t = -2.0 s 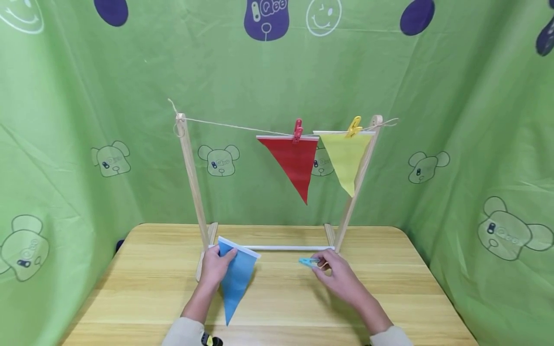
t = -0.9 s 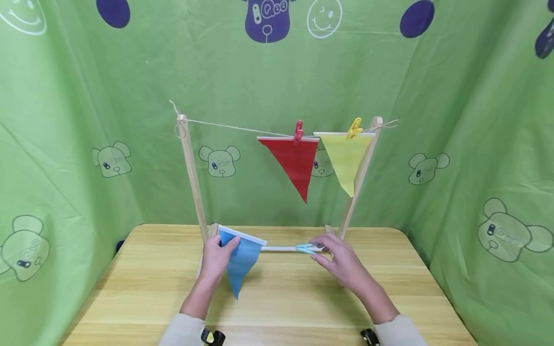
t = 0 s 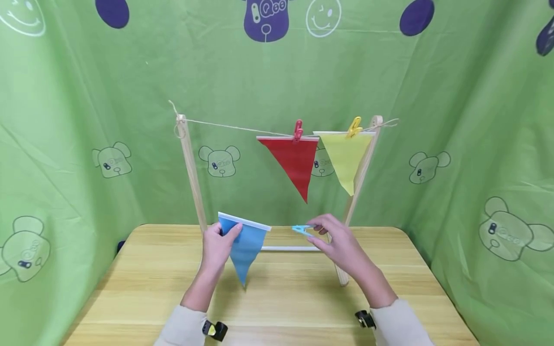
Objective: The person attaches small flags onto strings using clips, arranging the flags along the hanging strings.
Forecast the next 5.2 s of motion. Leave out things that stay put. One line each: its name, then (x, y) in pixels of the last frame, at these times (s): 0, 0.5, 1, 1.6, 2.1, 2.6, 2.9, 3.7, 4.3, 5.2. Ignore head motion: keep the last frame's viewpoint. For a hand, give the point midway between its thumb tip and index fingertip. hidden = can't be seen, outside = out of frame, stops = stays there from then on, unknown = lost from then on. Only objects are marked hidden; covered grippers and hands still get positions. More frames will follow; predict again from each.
blue triangular flag: (243, 242) (243, 237) (239, 228) (238, 216) (239, 207) (241, 200) (241, 194) (239, 188) (235, 179) (234, 166)
light blue clothespin: (302, 230) (299, 217) (294, 207) (291, 198) (289, 189) (285, 182) (284, 177) (277, 161) (269, 149) (256, 130)
left hand: (253, 227) (252, 220) (247, 212) (245, 198) (244, 189) (246, 179) (245, 175) (243, 167) (238, 159) (235, 145)
right hand: (321, 231) (318, 219) (313, 209) (311, 200) (309, 191) (305, 185) (303, 179) (296, 163) (289, 150) (274, 132)

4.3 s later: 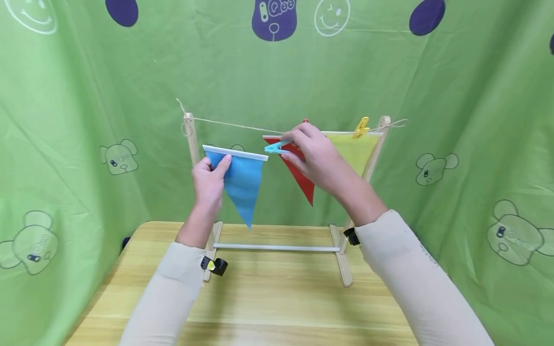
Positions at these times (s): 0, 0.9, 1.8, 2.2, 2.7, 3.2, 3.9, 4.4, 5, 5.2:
blue triangular flag: (241, 178) (240, 165) (239, 158) stops
light blue clothespin: (276, 148) (263, 129) (256, 122) (251, 122) (246, 125) (244, 125) (242, 126) stops
left hand: (244, 158) (242, 144) (240, 137) stops
right hand: (295, 149) (281, 131) (276, 122) (270, 122) (265, 124) (261, 125) (258, 123) stops

